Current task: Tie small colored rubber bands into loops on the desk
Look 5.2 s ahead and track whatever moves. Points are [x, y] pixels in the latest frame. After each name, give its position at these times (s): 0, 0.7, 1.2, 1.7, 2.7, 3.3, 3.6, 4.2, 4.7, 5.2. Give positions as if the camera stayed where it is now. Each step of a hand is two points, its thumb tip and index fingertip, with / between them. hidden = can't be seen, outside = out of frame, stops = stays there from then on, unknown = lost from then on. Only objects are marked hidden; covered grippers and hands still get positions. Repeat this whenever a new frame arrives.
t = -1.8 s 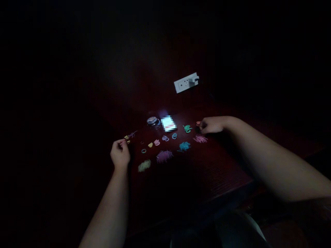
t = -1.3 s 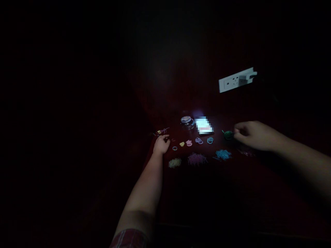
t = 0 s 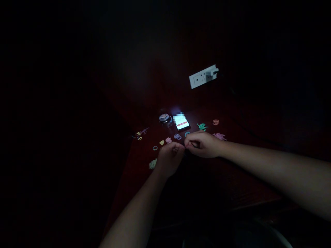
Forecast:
thin pink rubber band: [185, 147] [186, 150] [188, 152] [190, 151] [192, 139] [190, 145] [188, 149] [188, 147] [188, 151] [213, 127]
left hand: [183, 147]/[184, 151] [185, 152]/[186, 155] [186, 154]/[187, 157] [186, 155]/[187, 156] [185, 155]/[185, 155] [185, 151]/[185, 153] [185, 151]/[186, 153] [184, 150]/[184, 152] [183, 152]/[183, 153] [180, 153]/[181, 155]
right hand: [188, 147]/[189, 149] [188, 149]/[191, 150] [189, 153]/[193, 153] [191, 149]/[196, 151] [193, 138]/[198, 141] [193, 143]/[198, 146] [191, 149]/[195, 150] [193, 147]/[197, 148] [197, 153]/[199, 153] [221, 128]/[223, 128]

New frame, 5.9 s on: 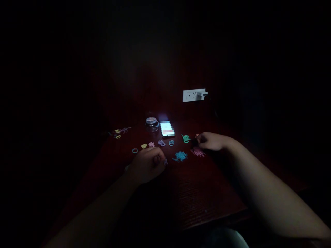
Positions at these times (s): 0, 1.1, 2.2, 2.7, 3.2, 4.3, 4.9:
yellow rubber band loop: [118, 136] [118, 138] [160, 149] [154, 146] [162, 153] [162, 151] [141, 143]
left hand: [161, 161]/[162, 163] [120, 140]/[119, 137] [157, 149]/[158, 150] [150, 144]/[151, 145] [161, 157]/[163, 150] [159, 151]/[158, 151] [139, 142]/[141, 142]
right hand: [199, 147]/[202, 147] [164, 191]/[167, 190] [160, 152]/[160, 157] [163, 151]/[165, 153] [163, 152]/[165, 156] [163, 154]/[161, 150] [166, 149]/[163, 147]

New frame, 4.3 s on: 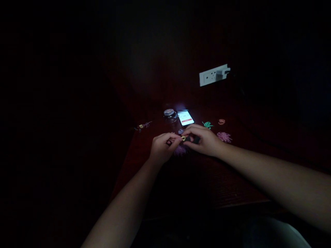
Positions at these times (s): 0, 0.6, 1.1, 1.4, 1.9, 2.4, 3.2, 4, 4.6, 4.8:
yellow rubber band loop: [183, 138] [163, 133] [164, 135] [163, 132] [165, 135] [165, 135] [165, 135] hidden hidden hidden
left hand: [180, 139]/[180, 139] [161, 133]/[163, 133] [163, 135]/[164, 134] [162, 132]/[164, 132] [164, 136]/[167, 135] [149, 135]/[147, 133] [146, 132]/[144, 131] [180, 139]/[179, 134] [181, 141]/[182, 134] [181, 140]/[182, 135]

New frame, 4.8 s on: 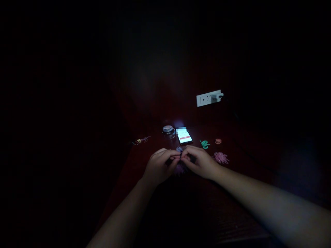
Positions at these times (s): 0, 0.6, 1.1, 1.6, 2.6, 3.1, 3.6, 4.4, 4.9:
thin blue rubber band: [181, 157] [181, 156] [181, 156] [182, 158] [182, 159] [181, 159] [180, 159] [182, 161] [195, 153]
left hand: [178, 159]/[180, 154] [177, 158]/[178, 154] [177, 159]/[178, 155] [177, 159]/[178, 155] [177, 160]/[177, 162] [177, 161]/[177, 161] [176, 160]/[176, 161] [180, 164]/[180, 160] [175, 161]/[175, 161]
right hand: [183, 158]/[183, 160] [187, 158]/[186, 158] [186, 159]/[185, 159] [187, 159]/[187, 160] [187, 160]/[187, 161] [187, 160]/[187, 161] [186, 160]/[186, 162] [186, 161]/[186, 163] [201, 154]/[201, 154]

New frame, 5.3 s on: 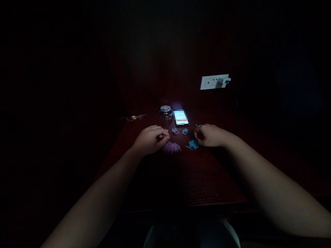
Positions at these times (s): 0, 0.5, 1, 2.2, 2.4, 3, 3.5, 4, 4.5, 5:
thin pink rubber band: hidden hidden hidden [170, 132] [176, 137] stops
left hand: [168, 138]/[168, 138] [140, 128]/[139, 128] [143, 127]/[140, 124] [165, 132]/[166, 132] [174, 139]/[176, 138] stops
right hand: [200, 141]/[198, 141] [198, 137]/[198, 138] [178, 163]/[179, 165] [179, 137]/[175, 131] [176, 139]/[174, 138] [179, 137]/[178, 139] [182, 137]/[180, 135] [182, 138]/[181, 139] stops

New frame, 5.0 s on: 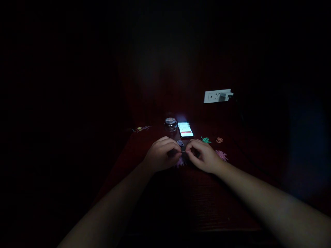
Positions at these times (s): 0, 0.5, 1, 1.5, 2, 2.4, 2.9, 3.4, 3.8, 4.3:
thin pink rubber band: [184, 152] [208, 141] [215, 150] hidden hidden hidden hidden hidden hidden hidden
thin light pink rubber band: hidden hidden hidden hidden hidden hidden [150, 136] [177, 144] [182, 147] [181, 149]
left hand: [181, 155]/[181, 152] [175, 151]/[176, 152] [173, 149]/[173, 151] [154, 140]/[154, 141] [147, 138]/[147, 136] [148, 133]/[148, 131] [150, 136]/[150, 135] [179, 147]/[178, 144] [180, 149]/[180, 147] [178, 149]/[179, 147]
right hand: [188, 153]/[188, 155] [214, 143]/[213, 142] [221, 158]/[222, 157] [204, 149]/[203, 148] [180, 174]/[180, 175] [182, 164]/[181, 166] [185, 159]/[185, 159] [182, 151]/[182, 149] [184, 149]/[183, 150] [184, 152]/[185, 152]

